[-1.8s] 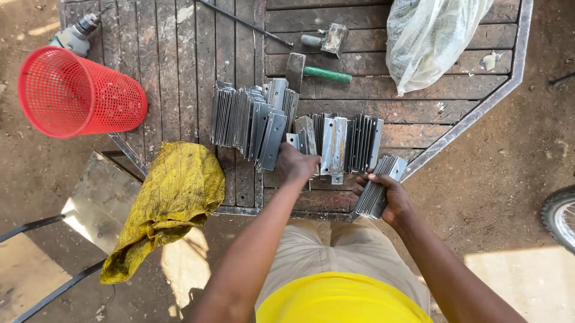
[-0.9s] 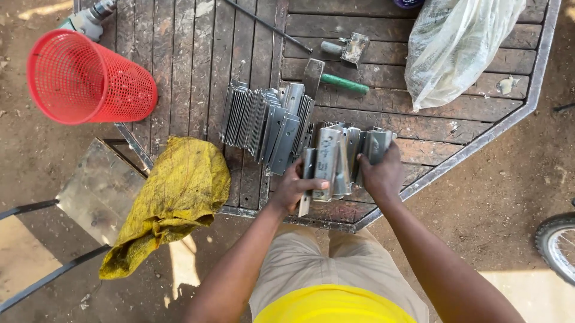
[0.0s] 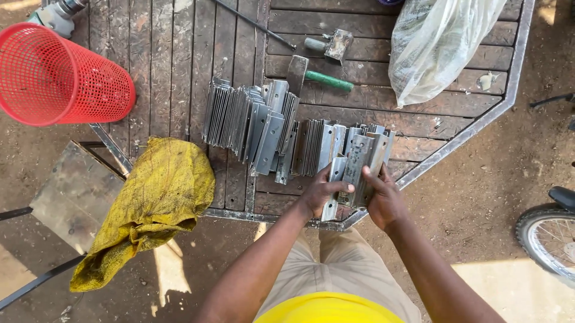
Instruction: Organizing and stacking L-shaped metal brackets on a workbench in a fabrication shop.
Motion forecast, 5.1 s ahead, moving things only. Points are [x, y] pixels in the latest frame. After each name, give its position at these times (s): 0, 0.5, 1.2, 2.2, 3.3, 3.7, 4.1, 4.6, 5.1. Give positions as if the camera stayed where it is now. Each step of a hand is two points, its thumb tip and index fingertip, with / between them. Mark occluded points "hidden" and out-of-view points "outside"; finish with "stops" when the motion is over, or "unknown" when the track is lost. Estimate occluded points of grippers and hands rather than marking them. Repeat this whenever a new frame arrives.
bunch of nested grey steel brackets: [379, 148] [379, 148] [379, 148] [379, 148] [379, 148] [379, 144] [383, 148] [378, 170] [362, 166]
bunch of long marked steel brackets: [356, 169] [357, 167] [366, 168] [348, 177] [423, 126] [421, 134] stops
left hand: [352, 196]/[343, 176] [364, 188]/[360, 177] [315, 142]/[319, 152] [356, 186]/[354, 163] [339, 193]/[327, 190] [353, 187]/[354, 182] [368, 192]/[378, 181] [366, 161]/[356, 158] [341, 173]/[347, 160]
right hand: [362, 169]/[367, 151] [348, 177]/[364, 152] [355, 177]/[377, 145] [340, 177]/[349, 139] [415, 141]/[430, 133] [348, 162]/[381, 149] [375, 162]/[386, 144] [376, 178]/[380, 165] [346, 173]/[352, 158]

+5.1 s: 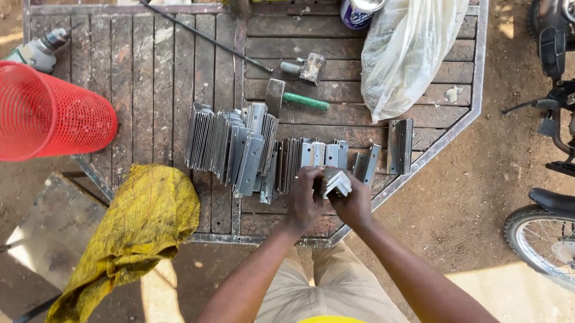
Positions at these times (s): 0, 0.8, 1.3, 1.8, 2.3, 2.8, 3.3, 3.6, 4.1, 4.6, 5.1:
bunch of nested grey steel brackets: [336, 182] [402, 145] [399, 142] [390, 145] stops
bunch of long marked steel brackets: [400, 146] [400, 146] [409, 139] [409, 145] stops
small bunch of steel angle brackets: hidden [366, 171] [366, 171] [359, 159] [371, 160] [338, 156] [375, 135] [380, 142] [376, 144] stops
left hand: [323, 189]/[327, 176] [396, 154]/[393, 148] [375, 149]/[373, 144] [358, 182]/[354, 173] [355, 172]/[357, 167] [334, 165]/[329, 155] [387, 145]/[379, 139] [381, 157]/[377, 142] [339, 186]/[330, 173] [341, 180]/[337, 146] [347, 184]/[332, 175]
right hand: [328, 189]/[332, 174] [427, 145]/[419, 139] [399, 152]/[419, 128] [386, 156]/[398, 130] [364, 166]/[367, 161] [343, 168]/[347, 166] [375, 166]/[377, 164] [376, 179]/[375, 179] [335, 163]/[341, 154] [336, 166]/[337, 154] [347, 168]/[346, 158]

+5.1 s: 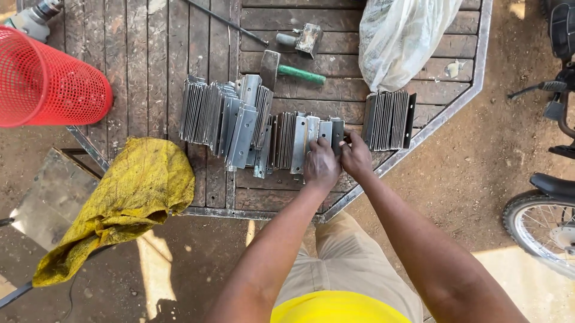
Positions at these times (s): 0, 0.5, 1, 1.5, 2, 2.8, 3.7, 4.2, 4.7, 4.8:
small bunch of shiny angle brackets: [337, 137] [349, 152] [335, 150] [334, 149] [336, 145] [330, 144] [360, 162] [353, 122] [366, 121] [368, 122]
left hand: [340, 157]/[326, 148] [331, 166]/[323, 138] [323, 139]/[323, 127] [321, 145]/[326, 140] [305, 150]/[302, 142] [324, 162]/[323, 155] [340, 177]/[359, 144] [362, 120]/[356, 113] [367, 120]/[364, 117] [370, 124]/[367, 120]
right hand: [341, 142]/[340, 132] [353, 150]/[354, 143] [338, 150]/[342, 138] [331, 159]/[337, 147] [332, 142]/[347, 137] [332, 125]/[343, 132] [350, 174]/[354, 162] [407, 110]/[418, 103] [394, 120]/[402, 105] [397, 119]/[403, 104]

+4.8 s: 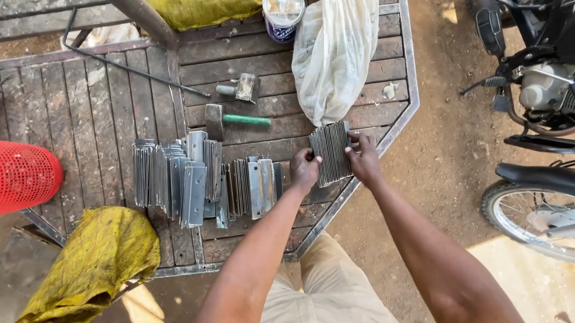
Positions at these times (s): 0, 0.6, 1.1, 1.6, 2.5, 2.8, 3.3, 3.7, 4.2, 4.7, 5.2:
bunch of rust-streaked silver brackets: [261, 187] [261, 187] [259, 183] [250, 191] [255, 193] [251, 189] [280, 189] [321, 216] [286, 194] [292, 187] [290, 190]
left hand: [321, 158]/[318, 154] [294, 173]/[282, 164] [261, 202]/[249, 201] [235, 208]/[226, 204] [209, 185]/[234, 178] [228, 179]/[250, 173] [276, 199]/[266, 158] [312, 223]/[312, 206] [286, 209]/[279, 209] [280, 199]/[281, 191] [284, 205]/[277, 196]
right hand: [344, 150]/[347, 135] [330, 162]/[338, 144] [263, 197]/[276, 186] [258, 198]/[268, 193] [261, 201]/[266, 196] [255, 201]/[263, 192] [279, 215]/[280, 208] [314, 218]/[317, 205] [288, 212]/[298, 210] [295, 190]/[302, 182] [290, 196]/[297, 187]

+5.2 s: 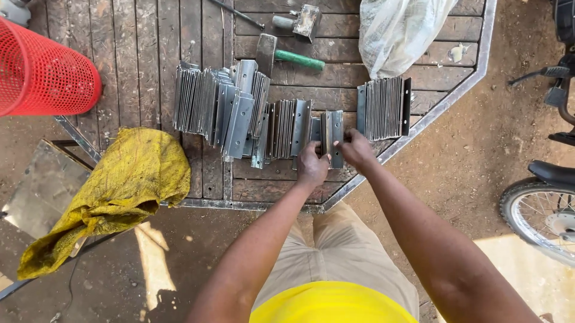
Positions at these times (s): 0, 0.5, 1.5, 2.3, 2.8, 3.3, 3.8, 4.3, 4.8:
bunch of rust-streaked silver brackets: [332, 139] [319, 134] [323, 140] [328, 148] [328, 147] [327, 145] [329, 138] [326, 144] [333, 141]
single grey steel bracket: hidden hidden [308, 165] [314, 166] [301, 187] [302, 159] [320, 139] hidden hidden
left hand: [326, 151]/[319, 142] [323, 165]/[324, 154] [330, 184]/[320, 177] [318, 170]/[309, 174] [305, 204]/[306, 203] [299, 182]/[291, 167] [335, 150]/[322, 136] [329, 163]/[315, 135] [327, 144]/[325, 131]
right hand: [332, 144]/[338, 138] [324, 153]/[334, 145] [313, 164]/[329, 148] [325, 165]/[336, 149] [313, 165]/[337, 150] [320, 164]/[335, 148] [328, 162]/[335, 145] [334, 182]/[327, 155] [345, 150]/[357, 142]

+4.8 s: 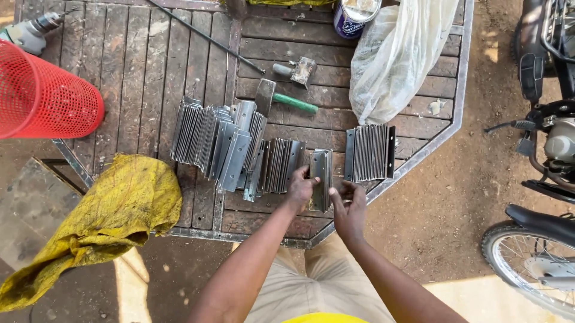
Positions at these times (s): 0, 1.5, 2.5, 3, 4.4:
bunch of rust-streaked silver brackets: [321, 179] [342, 151] stops
stack of dark nested brackets: [281, 166] [281, 166] [278, 162] [276, 165] [302, 167]
left hand: [315, 182]/[313, 169] [315, 157]/[315, 154] [276, 185]/[264, 171] [263, 194]/[261, 172] [290, 187]/[301, 151]
right hand: [331, 190]/[343, 183] [325, 154]/[325, 153] [294, 165]/[294, 163] [256, 163]/[289, 161] [301, 183]/[303, 164]

